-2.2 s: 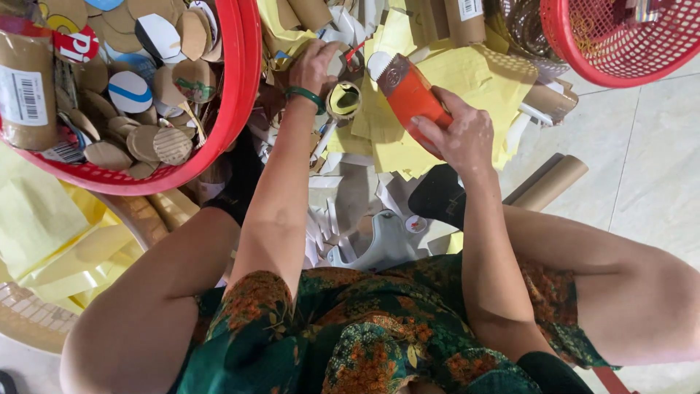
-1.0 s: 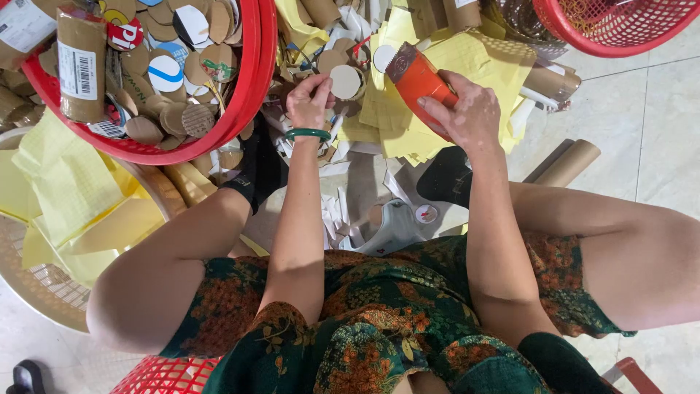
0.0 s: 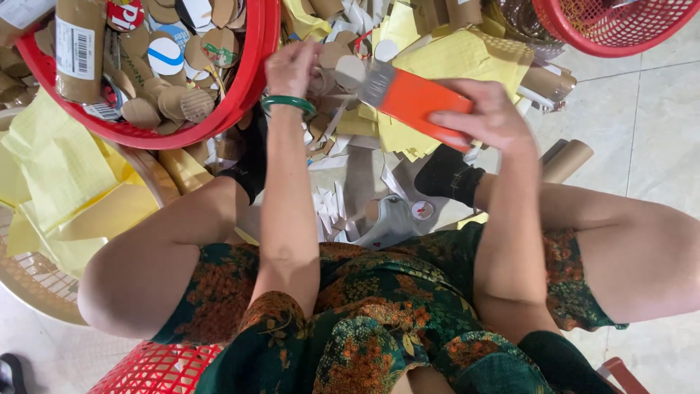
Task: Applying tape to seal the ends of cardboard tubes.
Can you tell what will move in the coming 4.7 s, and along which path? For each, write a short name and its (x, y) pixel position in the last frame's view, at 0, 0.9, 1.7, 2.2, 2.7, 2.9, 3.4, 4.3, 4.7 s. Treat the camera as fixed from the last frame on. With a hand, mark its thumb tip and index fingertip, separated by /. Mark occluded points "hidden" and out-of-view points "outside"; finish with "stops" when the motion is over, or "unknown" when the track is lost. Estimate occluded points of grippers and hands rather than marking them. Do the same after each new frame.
orange tape dispenser: (418, 103) (392, 101) (405, 94) (439, 101) (394, 92) (399, 97) (408, 82) (443, 89) (453, 82)
cardboard tube with white label: (349, 83) (352, 81) (347, 76) (347, 76) (347, 76) (353, 67) (350, 55) (359, 53) outside
pale grey cardboard disc: (350, 72) (352, 72) (348, 65) (348, 65) (348, 65) (352, 58) (351, 49) hidden hidden
left hand: (317, 44)/(322, 49) (372, 85)/(345, 54) (340, 57)/(327, 44) (308, 43)/(314, 49) (333, 57)/(319, 45) (375, 64)/(362, 47) (367, 49)/(342, 26) (350, 70)/(335, 65) (324, 25)/outside
right hand: (434, 118)/(428, 87) (388, 120)/(405, 97) (420, 111)/(423, 77) (447, 124)/(447, 88) (397, 111)/(410, 83) (398, 112)/(411, 86) (400, 108)/(418, 77) (439, 110)/(462, 85) (449, 101)/(471, 81)

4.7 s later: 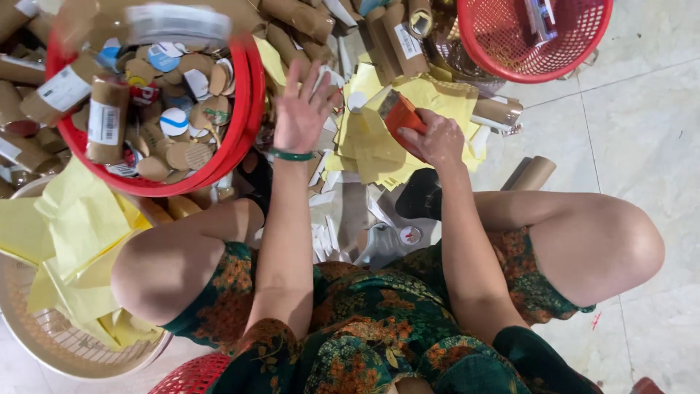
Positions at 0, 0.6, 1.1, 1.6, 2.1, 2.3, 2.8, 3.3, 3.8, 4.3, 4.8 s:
orange tape dispenser: (402, 118) (434, 114) (428, 111) (385, 105) (380, 112) (387, 98) (388, 91) (461, 72) (409, 84) (406, 83) (400, 90)
cardboard tube with yellow lining: (420, 15) (420, 15) (398, 29) (298, 121) (304, 120) stops
narrow cardboard tube with barcode label: (406, 42) (406, 42) (406, 42) (406, 42) (406, 42) (406, 42) (377, 92) (353, 135) (314, 154) stops
left hand: (284, 82)/(302, 62) (426, 60)/(419, 40) (382, 35)/(379, 26) (290, 116)/(288, 114) (300, 116)/(292, 108) (321, 94)/(307, 73) (385, 109)/(364, 56) (363, 144)/(349, 121) (330, 158)/(304, 140) (321, 151)/(285, 133) (321, 79)/(329, 68)
right hand: (401, 134)/(418, 116) (433, 124)/(451, 114) (428, 124)/(447, 113) (383, 111)/(402, 96) (382, 123)/(397, 104) (395, 105)/(403, 90) (406, 99)/(408, 83) (508, 68)/(473, 79) (433, 72)/(426, 64) (419, 82)/(422, 73) (406, 92)/(414, 84)

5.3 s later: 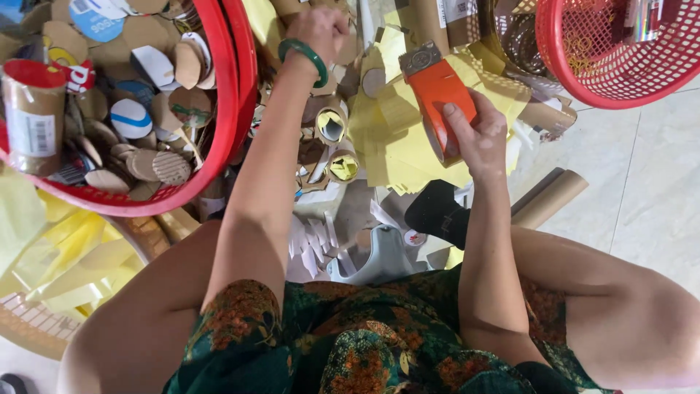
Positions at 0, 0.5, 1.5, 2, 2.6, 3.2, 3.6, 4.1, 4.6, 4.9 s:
orange tape dispenser: (440, 98) (423, 106) (358, 144) (396, 142) (372, 137) (398, 120) (390, 127) (421, 120) (380, 125) (377, 117)
cardboard tube with yellow lining: (330, 123) (330, 123) (330, 123) (330, 123) (328, 116) (341, 106) hidden hidden hidden hidden
brown cardboard disc: hidden (324, 103) (326, 105) (327, 105) (331, 102) (345, 95) hidden hidden hidden hidden
left hand: (342, 37)/(344, 35) (309, 99)/(307, 95) (310, 98)/(318, 98) (295, 91)/(295, 93) (341, 109)/(321, 82) (339, 116)/(352, 69) (325, 70)/(334, 68) (342, 90)/(347, 91) (324, 85)/(338, 82) (307, 80)/(323, 75)
right hand: (447, 106)/(456, 89) (434, 111)/(440, 95) (379, 167)/(377, 127) (399, 161)/(412, 127) (371, 157)/(386, 123) (394, 144)/(405, 115) (412, 146)/(412, 106) (446, 137)/(440, 99) (404, 145)/(397, 105) (401, 134)/(394, 93)

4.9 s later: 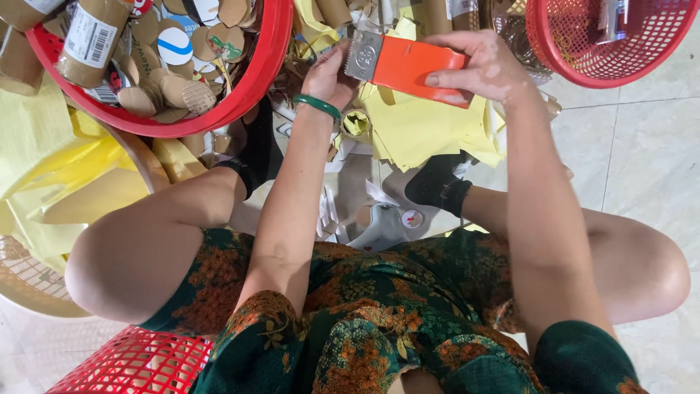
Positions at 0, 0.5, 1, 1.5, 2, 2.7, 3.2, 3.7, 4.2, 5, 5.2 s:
orange tape dispenser: (410, 68) (439, 78) (407, 87) (415, 73) (431, 83) (419, 100) (413, 98) (415, 98) (405, 76) (453, 72) (473, 78)
cardboard tube with yellow lining: hidden (350, 74) (350, 74) (358, 49) (375, 47) (373, 65) (380, 65) (380, 62) (359, 66) (395, 65) (404, 93)
brown cardboard disc: hidden (351, 65) (351, 65) (358, 38) hidden hidden hidden hidden hidden (416, 6) (410, 39)
left hand: (338, 39)/(354, 37) (314, 54)/(318, 56) (343, 53)/(339, 42) (382, 51)/(349, 16) (388, 69)/(365, 17) (365, 44)/(364, 48) (374, 46)/(372, 41) (375, 50)/(372, 43) (366, 88)/(359, 54) (389, 56)/(388, 50) (394, 81)/(404, 51)
right hand: (432, 84)/(428, 46) (450, 92)/(452, 56) (414, 100)/(425, 73) (400, 105)/(414, 69) (436, 95)/(451, 75) (425, 115)/(432, 91) (416, 105)/(430, 90) (419, 105)/(432, 90) (410, 91)/(422, 76) (435, 102)/(460, 61) (471, 96)/(493, 72)

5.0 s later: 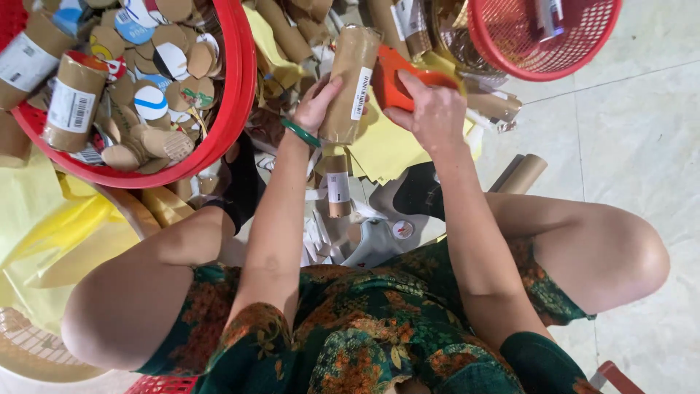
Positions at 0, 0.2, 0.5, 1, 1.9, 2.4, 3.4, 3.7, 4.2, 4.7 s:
orange tape dispenser: (400, 85) (417, 88) (396, 106) (396, 121) (426, 90) (457, 85) (395, 85) (393, 87) (376, 91) (383, 85)
cardboard tube with yellow lining: (350, 85) (360, 109) (355, 95) (352, 121) hidden hidden hidden hidden hidden hidden
brown cardboard disc: (360, 32) (356, 61) (359, 80) (353, 113) hidden hidden hidden hidden hidden hidden
brown cardboard tube with yellow lining: (385, 24) (385, 24) (385, 24) (385, 24) (385, 24) (385, 24) (295, 100) (300, 99) (273, 113) (273, 113)
left hand: (342, 79)/(343, 73) (347, 100)/(354, 72) (370, 98)/(348, 69) (368, 120)/(346, 103) (321, 88)/(319, 81) (405, 87)/(400, 52) (288, 98)/(288, 87) (305, 100)/(295, 90) (217, 86)/(193, 56) (180, 65)/(175, 71)
right hand: (389, 114)/(405, 74) (417, 104)/(434, 80) (384, 132)/(411, 98) (394, 138)/(414, 108) (427, 100)/(446, 82) (457, 95)/(476, 83) (393, 96)/(415, 78) (391, 96)/(411, 75) (378, 104)/(394, 80) (385, 98)/(399, 75)

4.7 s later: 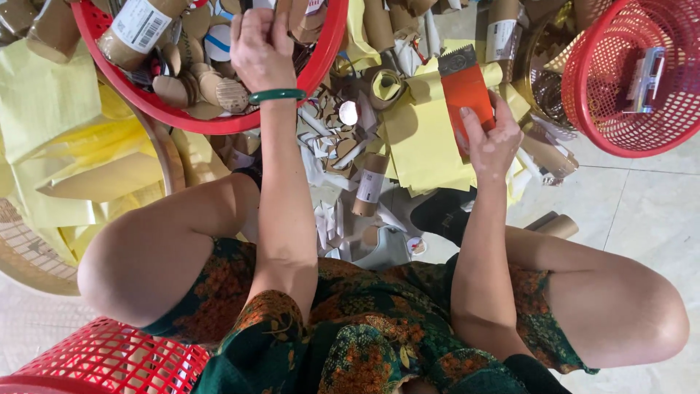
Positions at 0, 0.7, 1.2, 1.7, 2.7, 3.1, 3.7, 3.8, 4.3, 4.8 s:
orange tape dispenser: (466, 96) (459, 100) (428, 118) (441, 135) (419, 128) (430, 121) (421, 117) (435, 120) (416, 120) (421, 124)
brown cardboard disc: (287, 15) (380, 83) (374, 83) (368, 82) (383, 81) (380, 84) (375, 83) (374, 83) (374, 83) (389, 83)
left hand: (281, 14)/(274, 19) (366, 85)/(363, 84) (371, 70)/(384, 81) (346, 53)/(348, 54) (396, 96)/(392, 57) (372, 99)/(394, 63) (375, 77)/(379, 75) (374, 63)/(377, 66) (361, 63)/(355, 71) (400, 85)/(396, 64)
right hand: (466, 110)/(484, 91) (460, 115)/(479, 96) (446, 142)/(451, 111) (449, 154)/(458, 128) (419, 141)/(436, 120) (423, 140)/(445, 118) (434, 139)/(439, 108) (448, 142)/(454, 109) (418, 134)/(433, 113) (419, 140)/(435, 117)

